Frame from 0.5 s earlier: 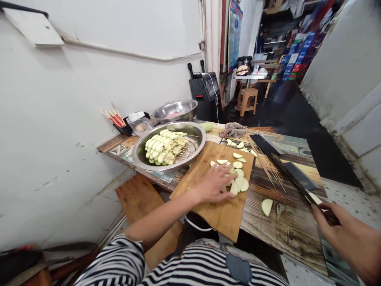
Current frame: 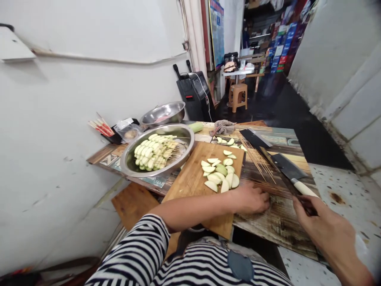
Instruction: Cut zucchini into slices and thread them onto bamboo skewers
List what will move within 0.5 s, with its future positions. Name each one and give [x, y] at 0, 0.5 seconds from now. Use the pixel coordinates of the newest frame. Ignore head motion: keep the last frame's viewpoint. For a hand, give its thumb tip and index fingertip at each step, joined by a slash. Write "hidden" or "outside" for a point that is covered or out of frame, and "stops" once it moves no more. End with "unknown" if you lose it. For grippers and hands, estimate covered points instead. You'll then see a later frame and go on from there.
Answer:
dark-bladed kitchen knife: [287, 180] [279, 188]
half-moon zucchini slice: [236, 179] [218, 161]
right hand: [296, 199]/[304, 196] [290, 204]/[297, 204]

